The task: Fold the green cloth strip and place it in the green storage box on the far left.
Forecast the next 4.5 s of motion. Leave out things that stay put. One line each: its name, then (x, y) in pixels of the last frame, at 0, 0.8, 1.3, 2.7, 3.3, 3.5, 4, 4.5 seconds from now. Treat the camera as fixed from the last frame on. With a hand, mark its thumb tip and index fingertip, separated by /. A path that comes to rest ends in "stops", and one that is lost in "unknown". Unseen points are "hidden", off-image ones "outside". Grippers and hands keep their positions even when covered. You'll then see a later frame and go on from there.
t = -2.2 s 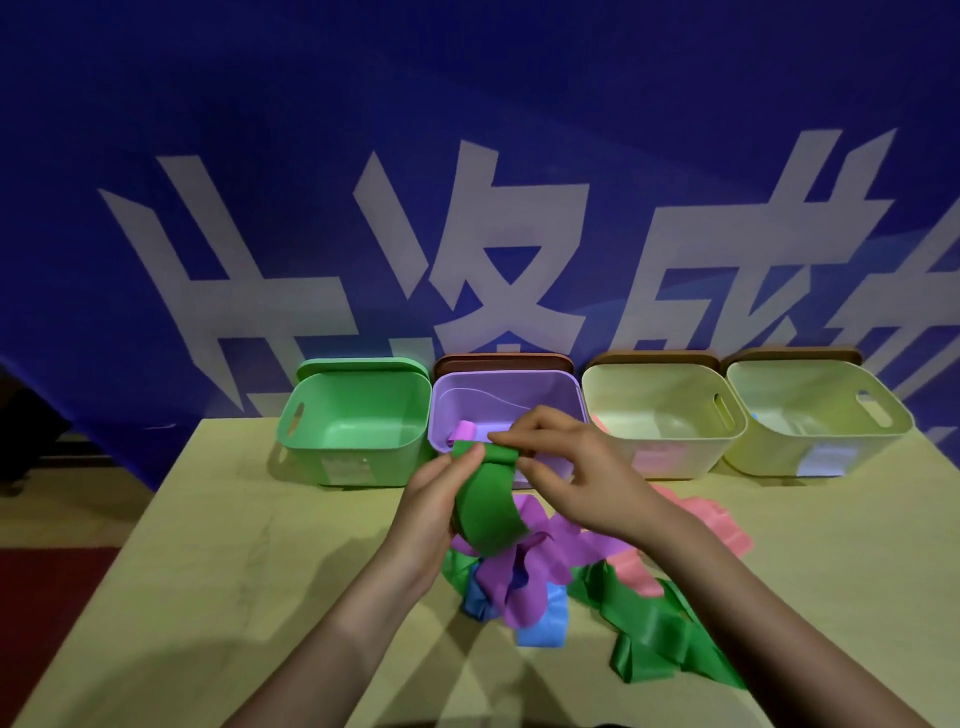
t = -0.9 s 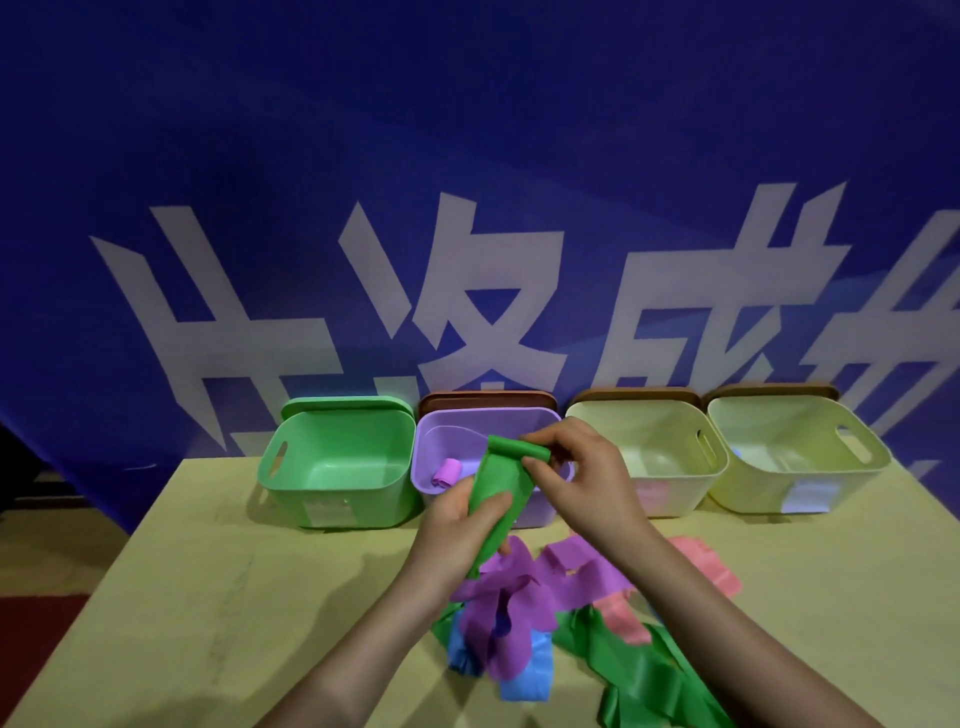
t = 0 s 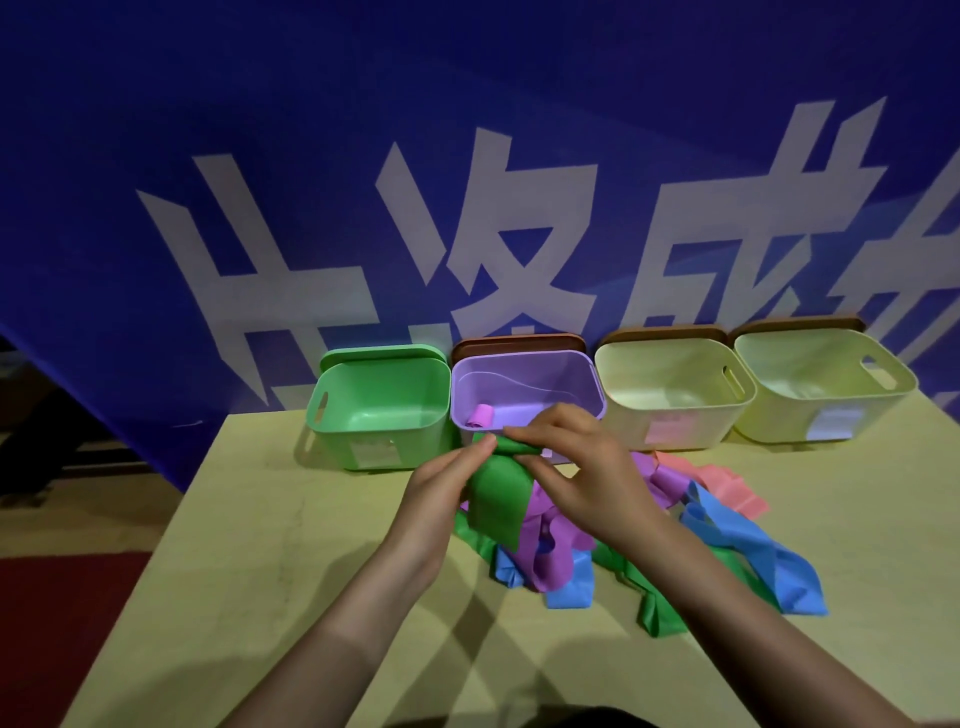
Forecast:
green cloth strip: (499, 485) (526, 455) (570, 418) (506, 413) (519, 408) (525, 419) (472, 463) (474, 461)
left hand: (501, 439)/(512, 438) (521, 427)/(533, 423) (563, 391)/(573, 393) (502, 395)/(512, 394) (506, 421)/(521, 414) (520, 422)/(535, 423) (460, 446)/(480, 461) (468, 451)/(479, 471)
right hand: (522, 446)/(505, 424) (535, 437)/(536, 419) (576, 400)/(573, 381) (510, 393)/(509, 388) (534, 395)/(535, 386) (534, 407)/(537, 396) (482, 451)/(474, 431) (481, 462)/(473, 450)

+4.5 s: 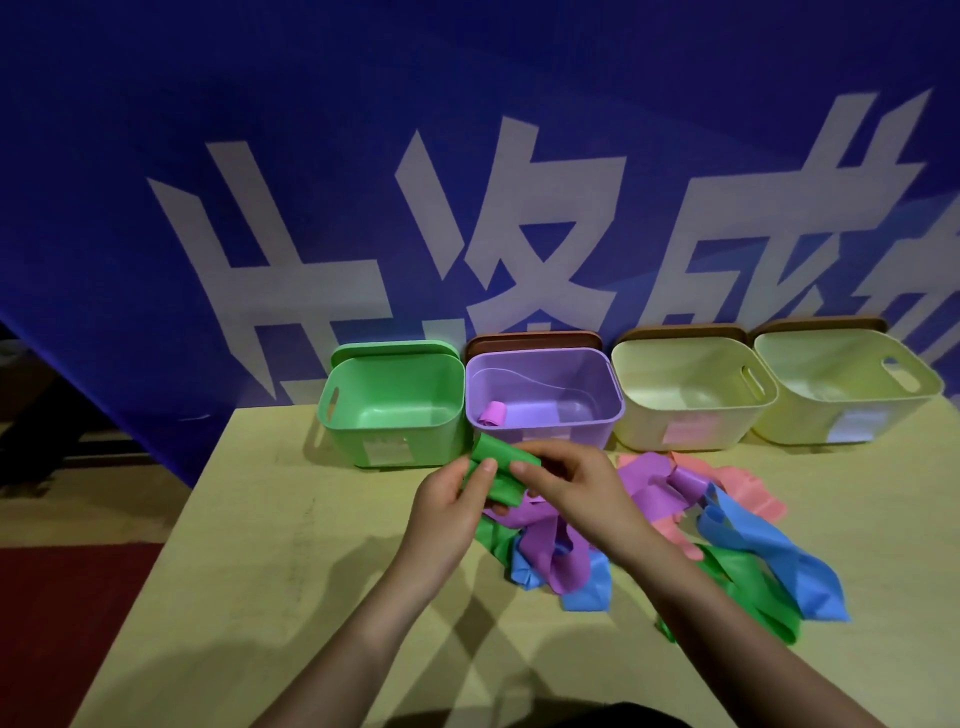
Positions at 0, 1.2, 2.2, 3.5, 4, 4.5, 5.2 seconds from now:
green cloth strip: (502, 464) (548, 411) (496, 391) (364, 411) (362, 417) stops
left hand: (497, 453)/(507, 474) (535, 410)/(551, 408) (471, 398)/(485, 385) (323, 383)/(320, 379) (323, 387)/(337, 389) stops
right hand: (509, 465)/(502, 452) (567, 416)/(555, 385) (488, 395)/(489, 394) (357, 411)/(366, 404) (359, 415)/(366, 416) (360, 416)/(381, 422) (363, 412)/(381, 425)

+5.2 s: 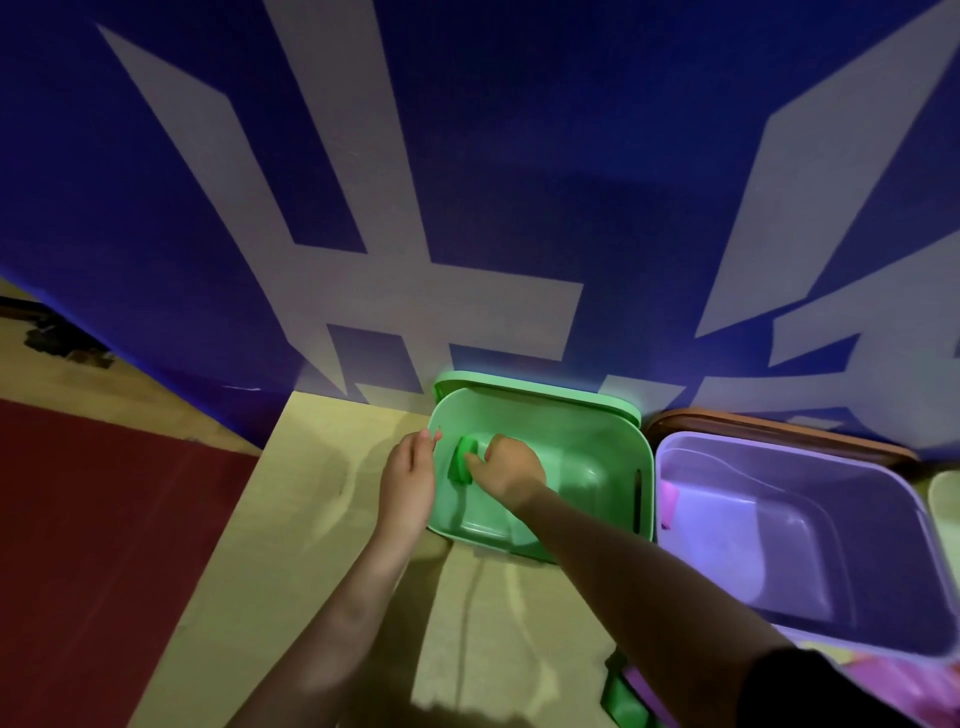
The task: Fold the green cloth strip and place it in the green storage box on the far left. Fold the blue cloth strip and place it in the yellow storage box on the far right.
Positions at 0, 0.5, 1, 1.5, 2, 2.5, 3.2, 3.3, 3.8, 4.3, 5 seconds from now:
purple cloth strip: (731, 723) (731, 723) (731, 723) (731, 723) (731, 723) outside (720, 718) (719, 718) outside outside hidden
left hand: (423, 429)/(445, 432) (422, 430)/(443, 439) (419, 435)/(433, 432) (524, 508)/(553, 514) outside outside outside outside outside outside outside
right hand: (467, 452)/(487, 469) (476, 459)/(490, 477) (488, 458)/(498, 477) (601, 509)/(603, 523) outside outside outside outside outside outside outside

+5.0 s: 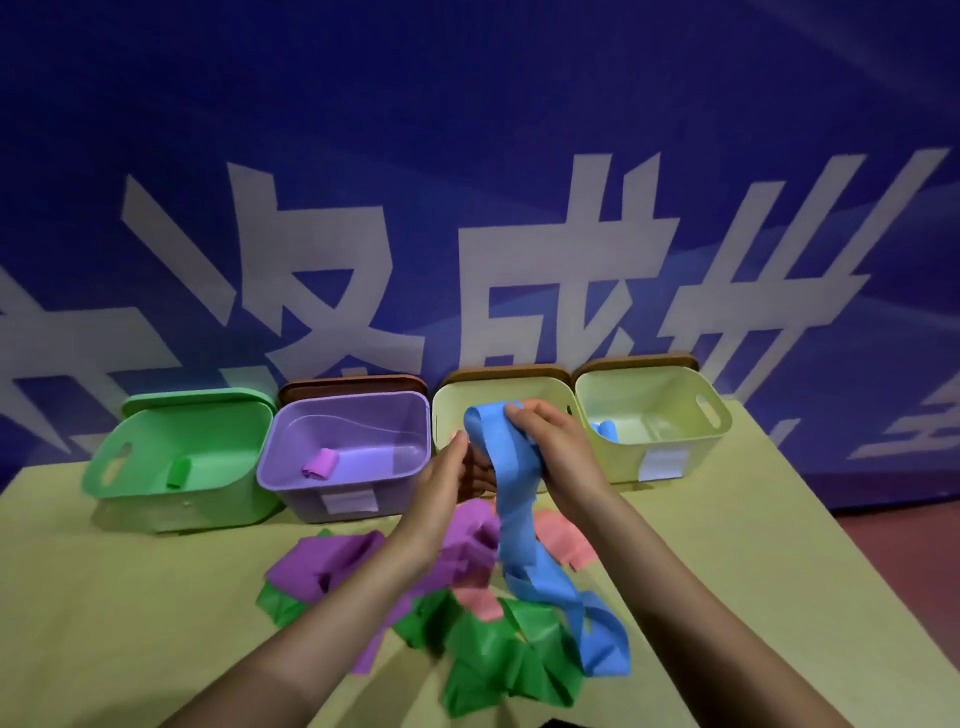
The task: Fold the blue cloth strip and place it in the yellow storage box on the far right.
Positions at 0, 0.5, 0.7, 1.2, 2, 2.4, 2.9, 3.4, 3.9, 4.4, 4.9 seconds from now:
blue cloth strip: (513, 473) (543, 470) (532, 503) (495, 530) (522, 446) (537, 453) (508, 437) (481, 457) (544, 500) (570, 495) (573, 509)
left hand: (465, 433)/(494, 465) (537, 512)/(547, 509) (510, 493)/(520, 486) (484, 467)/(503, 459) (505, 383)/(523, 391) (503, 394)/(532, 400) (419, 352)/(445, 342) (379, 360)/(392, 355) (540, 421)/(567, 422) (555, 438)/(577, 433) (562, 437)/(585, 441)
right hand: (499, 410)/(505, 424) (548, 400)/(557, 409) (534, 432)/(544, 448) (509, 469)/(505, 469) (522, 434)/(526, 455) (532, 419)/(534, 443) (530, 476)/(536, 492) (558, 510)/(553, 520) (555, 438)/(550, 441) (573, 424)/(571, 423) (595, 445)/(566, 429)

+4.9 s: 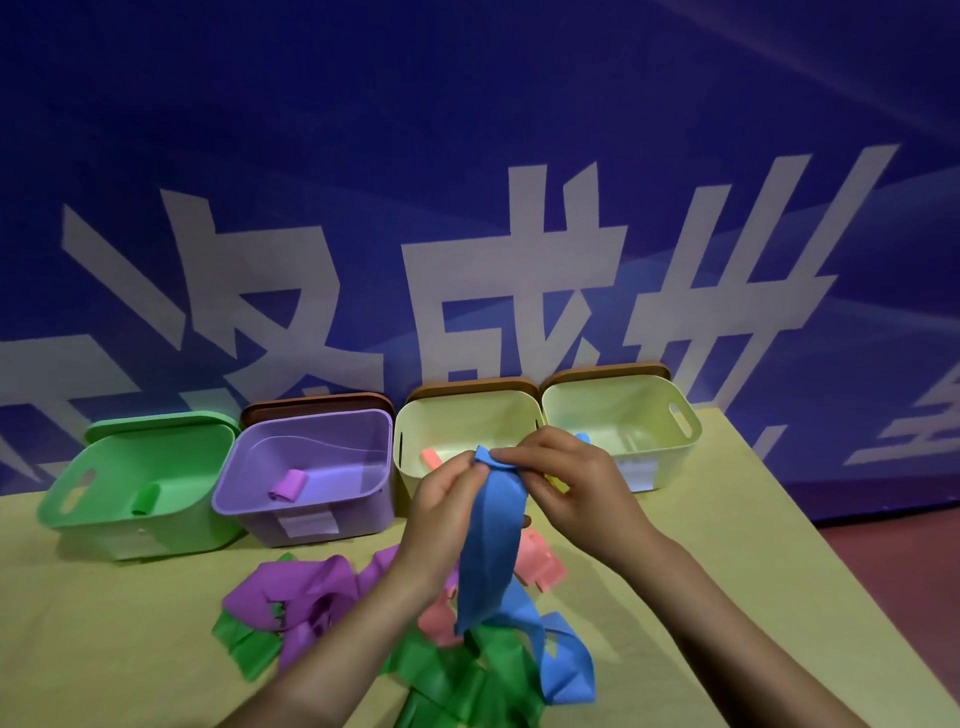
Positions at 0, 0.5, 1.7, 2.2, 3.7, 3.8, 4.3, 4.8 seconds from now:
blue cloth strip: (492, 528) (498, 545) (594, 575) (594, 515) (564, 518) (557, 502) (536, 525) (572, 508)
left hand: (487, 453)/(510, 456) (494, 462)/(499, 488) (569, 491)/(594, 502) (563, 448)/(587, 449) (544, 454)/(565, 465) (541, 454)/(564, 460) (534, 457)/(535, 480) (556, 429)/(574, 446)
right hand: (520, 461)/(492, 444) (539, 461)/(514, 446) (598, 496)/(580, 477) (624, 457)/(582, 441) (568, 460)/(550, 445) (554, 461)/(543, 463) (539, 472)/(546, 490) (575, 446)/(560, 436)

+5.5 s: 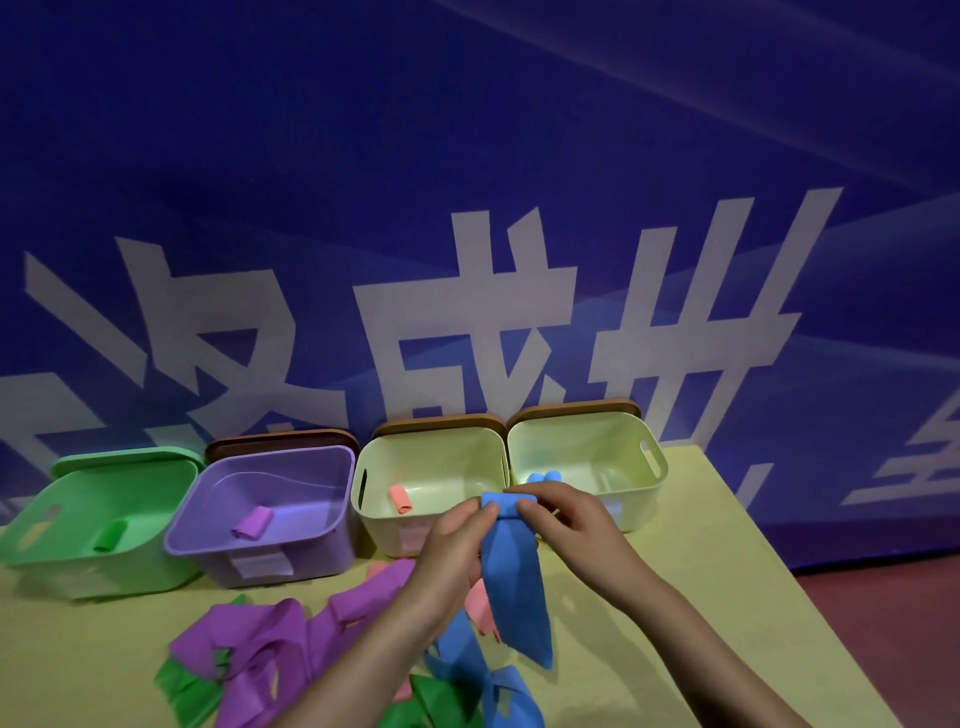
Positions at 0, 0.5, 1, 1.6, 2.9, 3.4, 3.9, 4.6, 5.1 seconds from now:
blue cloth strip: (514, 570) (526, 576) (509, 615) (532, 612) (466, 626) (513, 664) (531, 678) (507, 638) (463, 575)
left hand: (493, 502)/(518, 501) (518, 516)/(514, 545) (493, 553)/(519, 562) (522, 569)/(526, 580) (449, 567)/(468, 565) (511, 595)/(505, 608) (509, 584)/(547, 603) (497, 578)/(514, 591) (465, 519)/(484, 528)
right hand: (520, 497)/(499, 495) (534, 520)/(517, 514) (526, 567)/(494, 542) (538, 576)/(531, 575) (475, 570)/(462, 562) (525, 610)/(531, 620) (550, 603)/(526, 575) (519, 591)/(514, 605) (482, 530)/(475, 531)

